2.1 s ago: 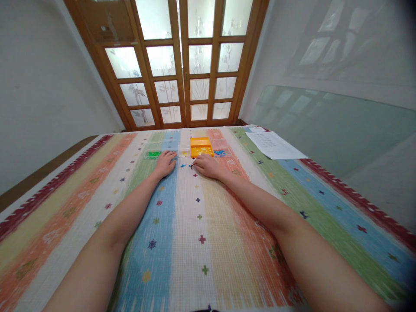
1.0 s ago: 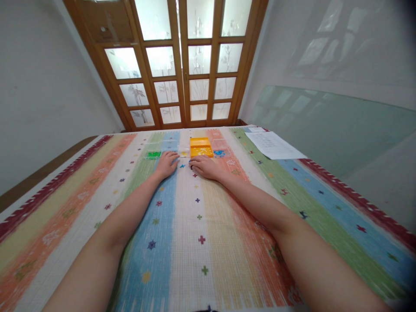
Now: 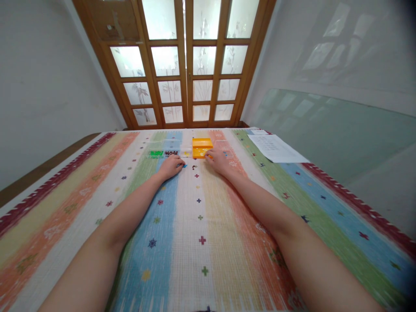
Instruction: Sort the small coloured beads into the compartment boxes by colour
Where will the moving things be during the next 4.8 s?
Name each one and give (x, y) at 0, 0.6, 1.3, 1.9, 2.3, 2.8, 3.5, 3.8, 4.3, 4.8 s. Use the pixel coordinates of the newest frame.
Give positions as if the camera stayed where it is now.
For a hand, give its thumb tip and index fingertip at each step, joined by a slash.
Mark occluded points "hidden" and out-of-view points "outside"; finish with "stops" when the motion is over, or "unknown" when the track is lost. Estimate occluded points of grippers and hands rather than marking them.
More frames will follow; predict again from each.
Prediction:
left hand: (182, 166)/(185, 166) (182, 163)/(184, 165) (182, 163)/(184, 165) (182, 164)/(184, 165) (186, 165)/(189, 164) (191, 171)/(197, 169) (188, 167)/(193, 166) (180, 160)/(184, 157) (171, 157)/(176, 153) (173, 157)/(178, 154)
right hand: (207, 156)/(204, 158) (190, 175)/(184, 170) (192, 172)/(185, 170) (192, 172)/(185, 169) (216, 150)/(212, 148) (226, 149)/(224, 153) (219, 151)/(216, 151) (205, 158)/(202, 159) (188, 176)/(182, 171) (187, 177)/(180, 172)

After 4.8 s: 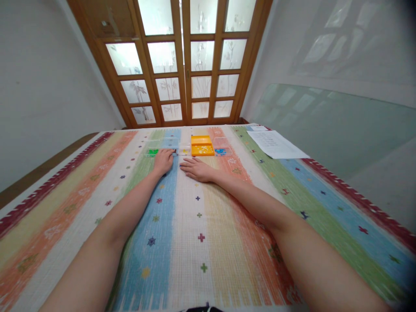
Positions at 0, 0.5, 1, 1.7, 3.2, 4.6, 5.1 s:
left hand: (172, 155)/(177, 152) (172, 156)/(176, 152) (178, 159)/(182, 156) (188, 168)/(191, 171) (167, 155)/(174, 152) (190, 170)/(196, 165) (191, 169)/(197, 166)
right hand: (186, 175)/(178, 170) (186, 176)/(180, 173) (210, 149)/(209, 153) (217, 147)/(216, 151) (189, 170)/(183, 168) (223, 141)/(219, 141) (228, 141)/(222, 144)

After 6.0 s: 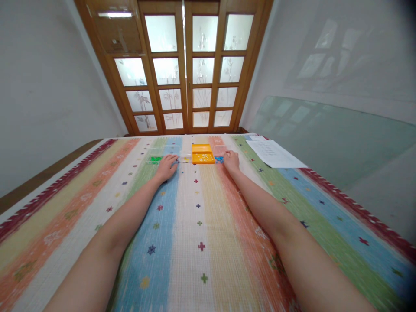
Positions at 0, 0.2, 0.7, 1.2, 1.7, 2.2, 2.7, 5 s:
left hand: (177, 165)/(180, 158) (176, 166)/(177, 158) (173, 164)/(176, 158) (174, 165)/(177, 159) (176, 166)/(180, 160) (177, 167)/(181, 162) (187, 171)/(192, 164) (192, 170)/(196, 167)
right hand: (226, 154)/(225, 153) (222, 154)/(220, 151) (188, 180)/(183, 175) (190, 176)/(186, 175) (222, 158)/(219, 161) (223, 150)/(220, 146) (220, 161)/(220, 162) (216, 150)/(212, 149)

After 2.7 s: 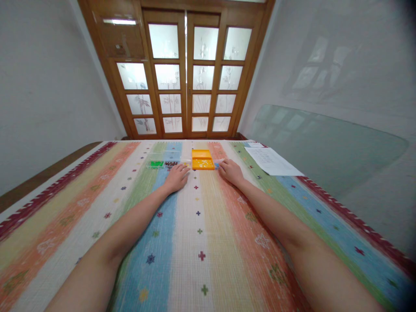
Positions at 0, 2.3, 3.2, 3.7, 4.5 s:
left hand: (187, 177)/(192, 170) (192, 175)/(196, 173) (185, 168)/(188, 161) (185, 174)/(188, 166) (183, 168)/(187, 163)
right hand: (220, 167)/(219, 168) (215, 156)/(212, 155) (200, 174)/(197, 162) (204, 168)/(198, 161) (207, 165)/(202, 160)

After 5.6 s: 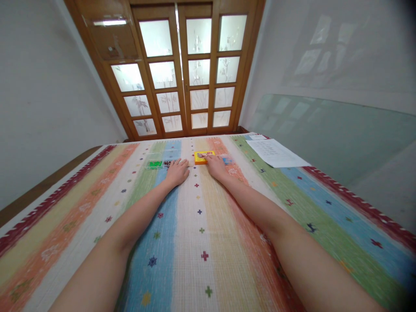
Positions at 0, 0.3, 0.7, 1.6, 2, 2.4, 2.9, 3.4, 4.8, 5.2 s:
left hand: (189, 170)/(190, 163) (183, 161)/(184, 151) (170, 162)/(173, 156) (176, 172)/(178, 162) (176, 172)/(177, 163) (175, 172)/(176, 163) (176, 172)/(176, 162) (175, 171)/(174, 160) (158, 173)/(156, 163) (161, 172)/(157, 163)

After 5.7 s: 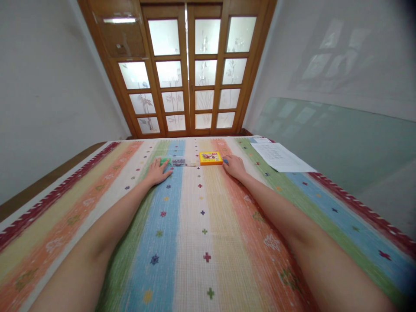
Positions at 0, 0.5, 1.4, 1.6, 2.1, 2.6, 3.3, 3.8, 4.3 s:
yellow plastic box: (211, 158) (216, 157) (233, 154) (235, 153) stops
clear box of green beads: (164, 162) (170, 162) (190, 157) stops
clear box of dark beads: (179, 162) (184, 162) (204, 157) stops
clear box of yellow beads: (192, 162) (198, 162) (216, 157) (217, 156) stops
clear box of blue beads: (228, 161) hidden hidden (254, 156) stops
left hand: (172, 171)/(168, 160) (179, 170)/(174, 160) (200, 165)/(195, 155) (200, 165)/(195, 155) (201, 163)/(196, 153) (201, 165)/(201, 157) (197, 183)/(196, 171) (197, 187)/(195, 173) unknown
right hand: (225, 163)/(222, 158) (224, 165)/(222, 156) (237, 159)/(238, 153) (225, 161)/(226, 153) (225, 157)/(227, 152) (247, 159)/(249, 156) (198, 184)/(199, 174) (200, 188)/(201, 174) (200, 188)/(200, 174)

